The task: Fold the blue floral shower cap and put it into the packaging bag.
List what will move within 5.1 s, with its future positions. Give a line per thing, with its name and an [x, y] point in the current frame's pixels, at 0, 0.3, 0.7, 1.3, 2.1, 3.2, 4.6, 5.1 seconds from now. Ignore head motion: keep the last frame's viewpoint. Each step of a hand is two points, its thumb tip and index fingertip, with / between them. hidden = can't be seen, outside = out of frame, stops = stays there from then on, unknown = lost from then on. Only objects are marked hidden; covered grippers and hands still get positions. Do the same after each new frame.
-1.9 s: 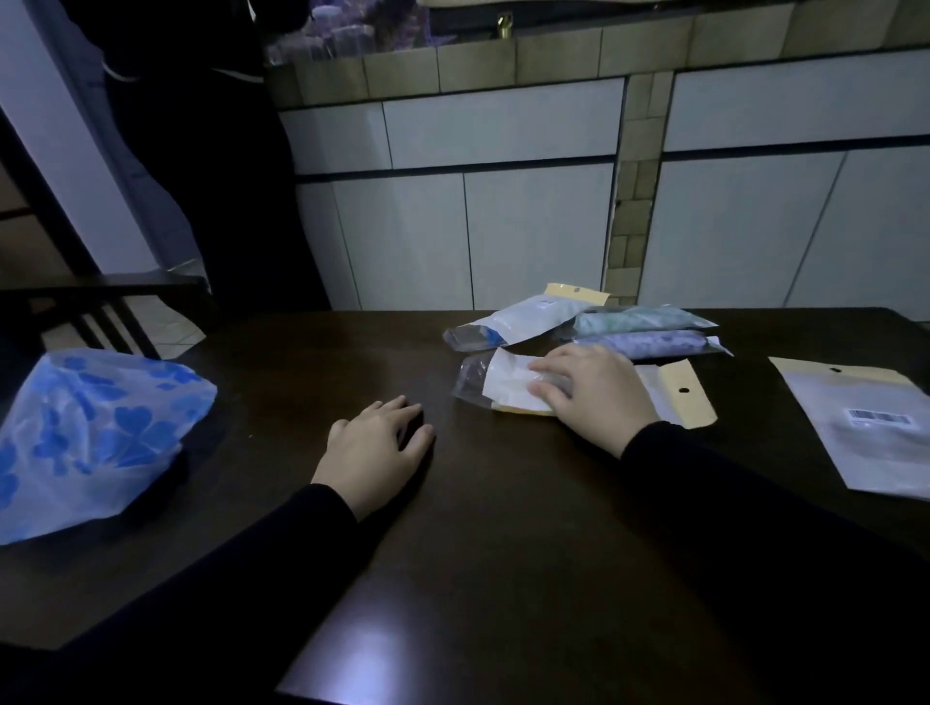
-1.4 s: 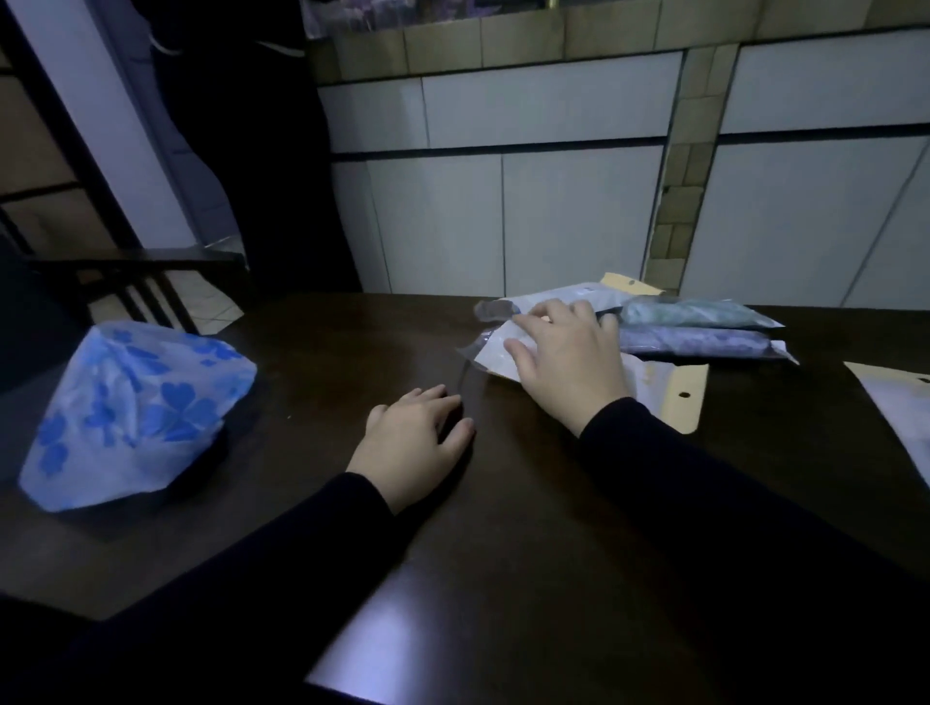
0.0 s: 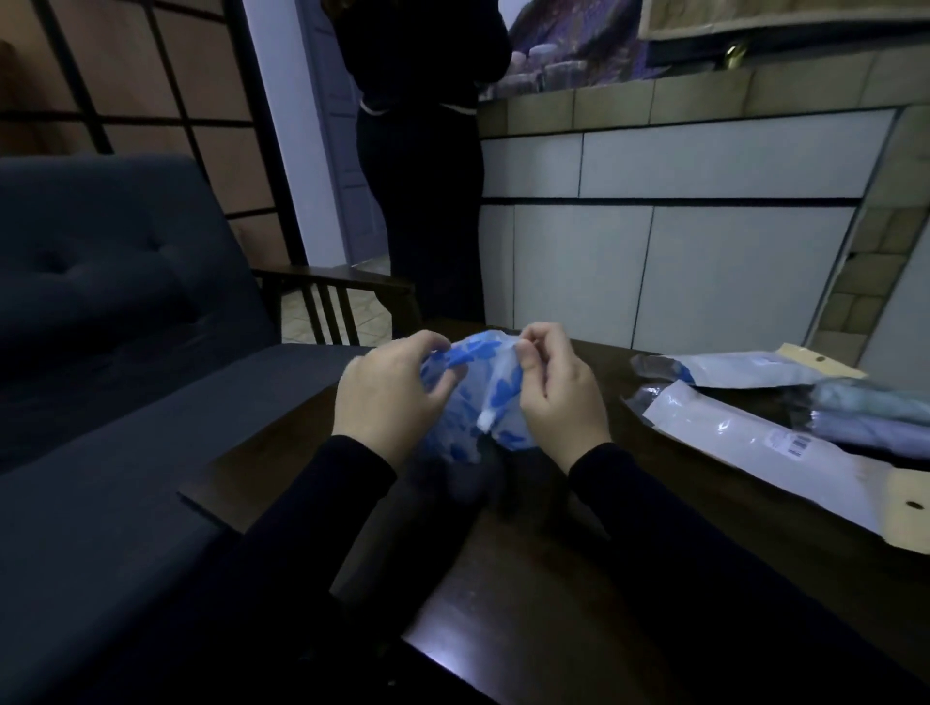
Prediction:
blue floral shower cap: [477, 392] [583, 398] [782, 460] [762, 624] [742, 587] [691, 616] [723, 662] [736, 603]
left hand: [464, 356]/[448, 334] [541, 331]/[516, 368] [661, 382]/[667, 403] [640, 442]/[630, 454] [611, 399]/[597, 419] [667, 558]/[606, 448] [614, 665]/[600, 606] [566, 685]/[578, 616]
right hand: [524, 341]/[520, 348] [634, 319]/[621, 339] [833, 397]/[765, 400] [823, 444]/[788, 443] [822, 429]/[856, 472] [744, 541]/[725, 477] outside/[823, 689] [920, 661]/[891, 666]

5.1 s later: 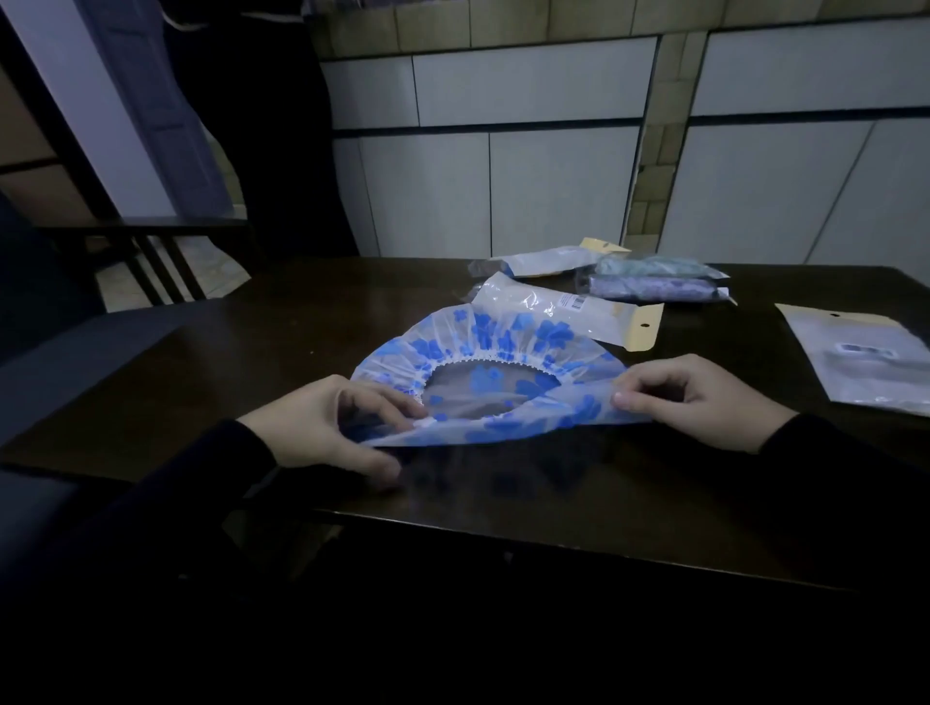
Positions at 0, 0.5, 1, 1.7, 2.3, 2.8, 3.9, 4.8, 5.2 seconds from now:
blue floral shower cap: [491, 381] [493, 372] [477, 381] [475, 385] [457, 383] [465, 394] [398, 418] [427, 354] [437, 357]
left hand: [399, 480]/[414, 444] [396, 350]/[391, 384] [379, 348]/[370, 331] [453, 330]/[446, 328] [475, 384]/[461, 337] [440, 394]/[432, 352] [406, 380]/[401, 346] [458, 391]/[469, 365] [455, 421]/[462, 378]
right hand: [615, 400]/[609, 415] [599, 322]/[612, 361] [551, 330]/[562, 340] [525, 335]/[532, 338] [467, 371]/[466, 336] [495, 389]/[496, 347] [425, 369]/[415, 332] [460, 391]/[462, 391] [509, 427]/[508, 425]

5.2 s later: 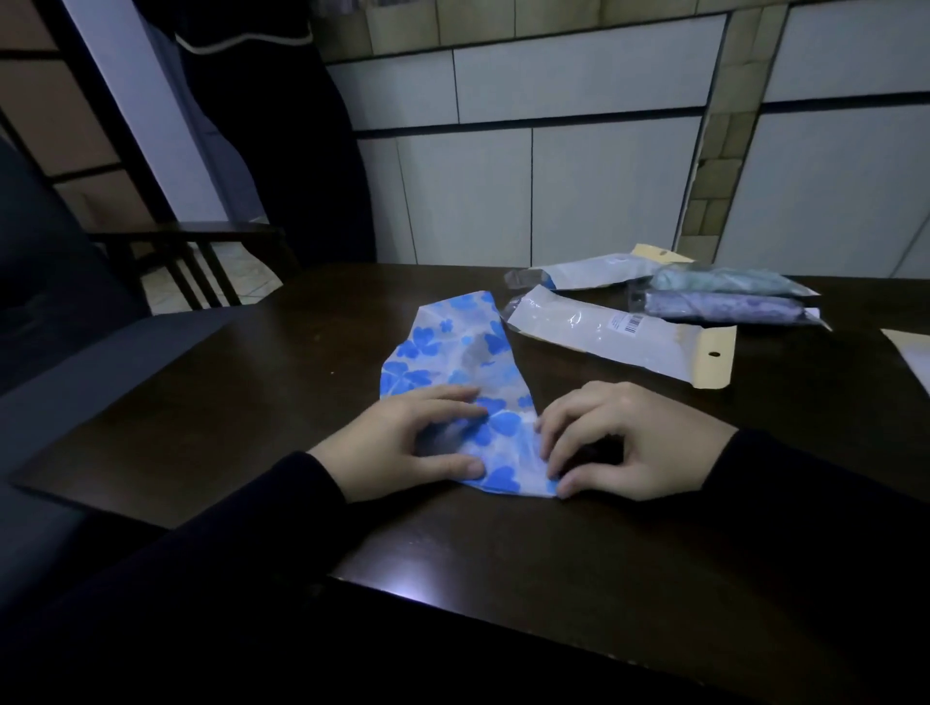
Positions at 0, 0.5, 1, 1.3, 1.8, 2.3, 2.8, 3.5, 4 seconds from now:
blue floral shower cap: [465, 392] [464, 384] [464, 378] [461, 376] [457, 378] [462, 369] [453, 368] [453, 366] [448, 375]
left hand: [484, 471]/[494, 414] [492, 499]/[486, 464] [490, 452]/[479, 457] [486, 445]/[485, 435] [461, 472]/[473, 443] [447, 406]/[434, 432] [447, 421]/[445, 415] [431, 421]/[423, 435] [425, 414]/[404, 432]
right hand: [549, 485]/[547, 477] [537, 444]/[534, 447] [526, 435]/[531, 434] [516, 429]/[530, 421] [513, 448]/[513, 440] [504, 402]/[518, 417] [497, 407]/[500, 411] [499, 411]/[505, 424] [496, 395]/[510, 413]

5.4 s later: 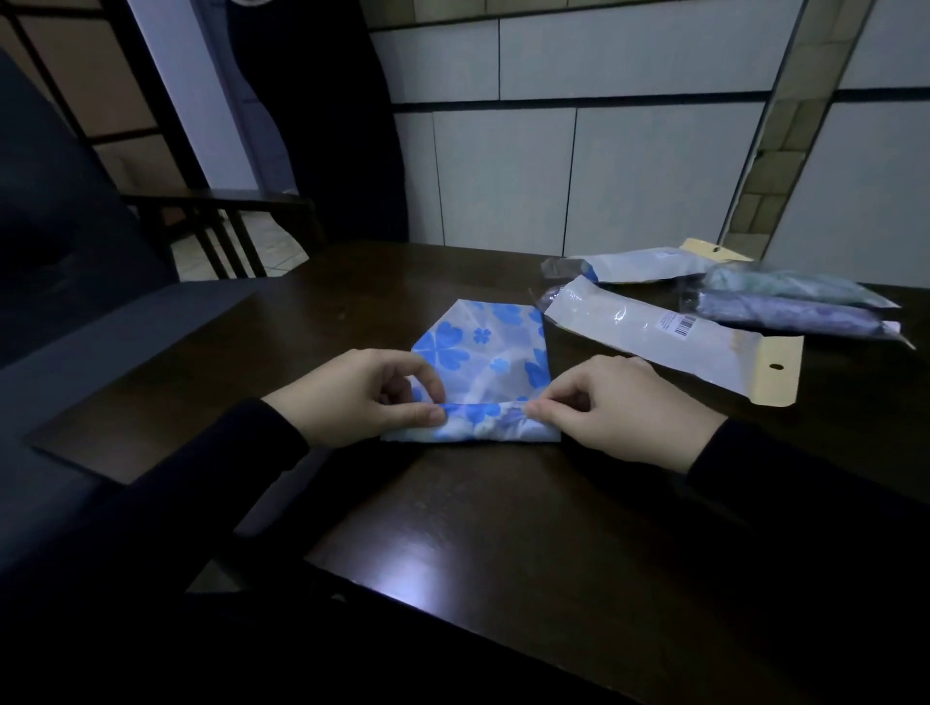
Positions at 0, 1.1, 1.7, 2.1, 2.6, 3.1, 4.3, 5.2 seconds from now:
blue floral shower cap: [482, 375] [486, 388] [492, 383] [493, 379] [494, 398] [500, 394] [504, 418] [510, 427]
left hand: [449, 415]/[438, 410] [446, 413]/[435, 422] [443, 408]/[465, 413] [464, 422]/[463, 410] [455, 403]/[453, 406] [427, 393]/[465, 401] [466, 407]/[473, 393] [482, 422]/[471, 435]
right hand: [519, 400]/[527, 422] [515, 402]/[529, 430] [522, 410]/[515, 410] [513, 406]/[509, 385] [526, 391]/[538, 402] [527, 395]/[525, 399] [528, 396]/[534, 393] [544, 408]/[543, 418]

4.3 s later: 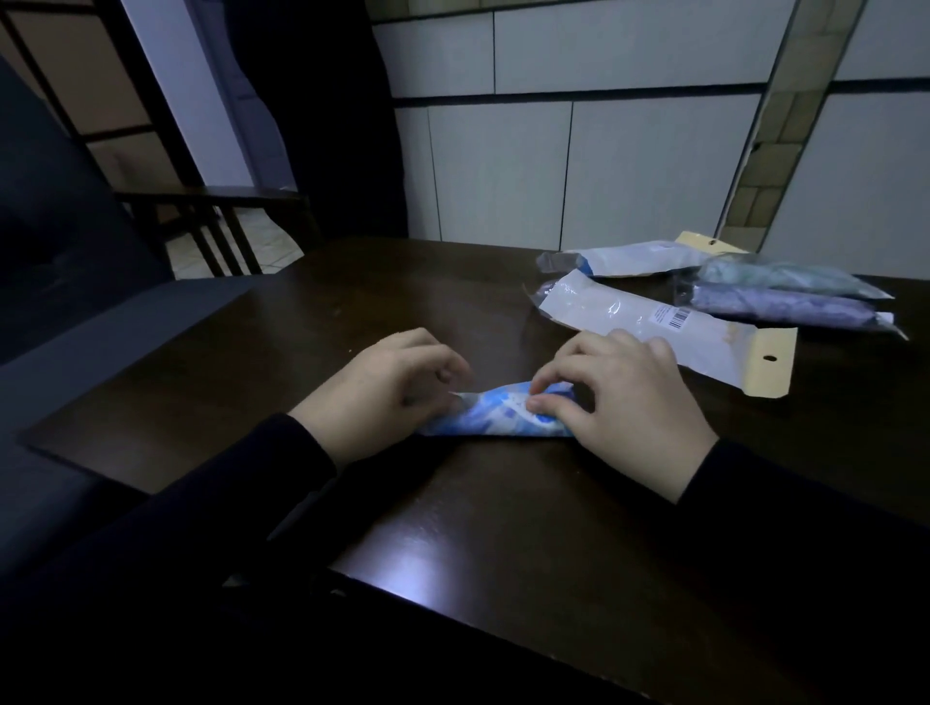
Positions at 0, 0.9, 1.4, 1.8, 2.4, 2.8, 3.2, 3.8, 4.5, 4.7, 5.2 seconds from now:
blue floral shower cap: [498, 411] [504, 421] [517, 413] [526, 405] [598, 419] [723, 404] [793, 406] [690, 382] [669, 357] [669, 402] [525, 440]
white packaging bag with yellow header: hidden hidden hidden hidden outside outside outside outside [859, 502] [881, 519] [860, 506]
left hand: [461, 401]/[468, 387] [476, 416]/[466, 429] [501, 420]/[500, 399] [520, 426]/[518, 393] [580, 412]/[611, 401] [711, 401]/[736, 379] [786, 405]/[812, 381] [684, 373]/[709, 358] [660, 350]/[710, 326] [671, 392]/[715, 377] [537, 428]/[572, 427]
right hand: [522, 389]/[528, 387] [538, 401]/[537, 412] [530, 419]/[531, 400] [550, 399]/[536, 386] [643, 411]/[628, 375] outside outside [839, 496]/[819, 436] [703, 470]/[654, 445] [647, 508]/[636, 448] [648, 483]/[641, 423]

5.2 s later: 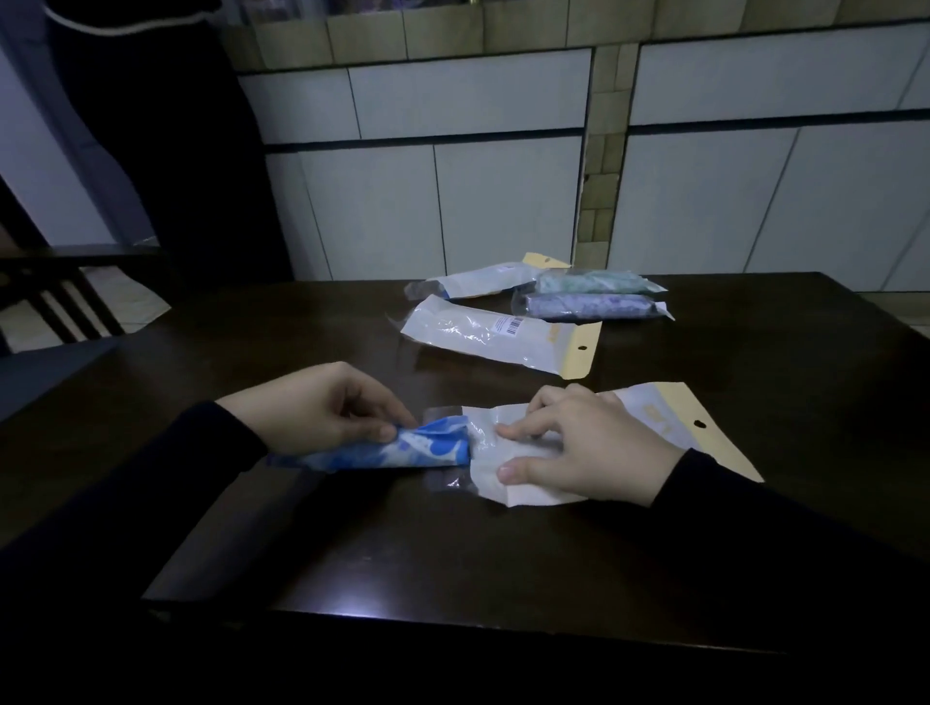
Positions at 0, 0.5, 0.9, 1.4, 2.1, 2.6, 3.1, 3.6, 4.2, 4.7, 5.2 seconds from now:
blue floral shower cap: [385, 448] [410, 446] [428, 450] [439, 430] [442, 431] hidden hidden hidden hidden hidden hidden
white packaging bag with yellow header: [603, 443] [586, 433] [572, 431] [590, 440] [581, 431] [572, 429] [550, 435] [583, 442] [576, 419] [568, 427] [575, 419]
left hand: [396, 436]/[422, 429] [418, 430]/[445, 423] [439, 440]/[460, 435] [377, 438]/[392, 400] [445, 438]/[441, 414] [446, 430]/[450, 423] [427, 415]/[424, 401] [500, 479]/[514, 454] [497, 435]/[500, 454] [522, 424]/[498, 459] [534, 429]/[536, 410]
right hand: [488, 463]/[487, 416] [486, 438]/[474, 406] [478, 460]/[460, 411] [482, 448]/[477, 397] [506, 436]/[490, 402] [508, 436]/[507, 406] [533, 453]/[512, 427] [614, 523]/[560, 487] [586, 463]/[610, 479] [579, 434]/[629, 478] [581, 428]/[620, 416]

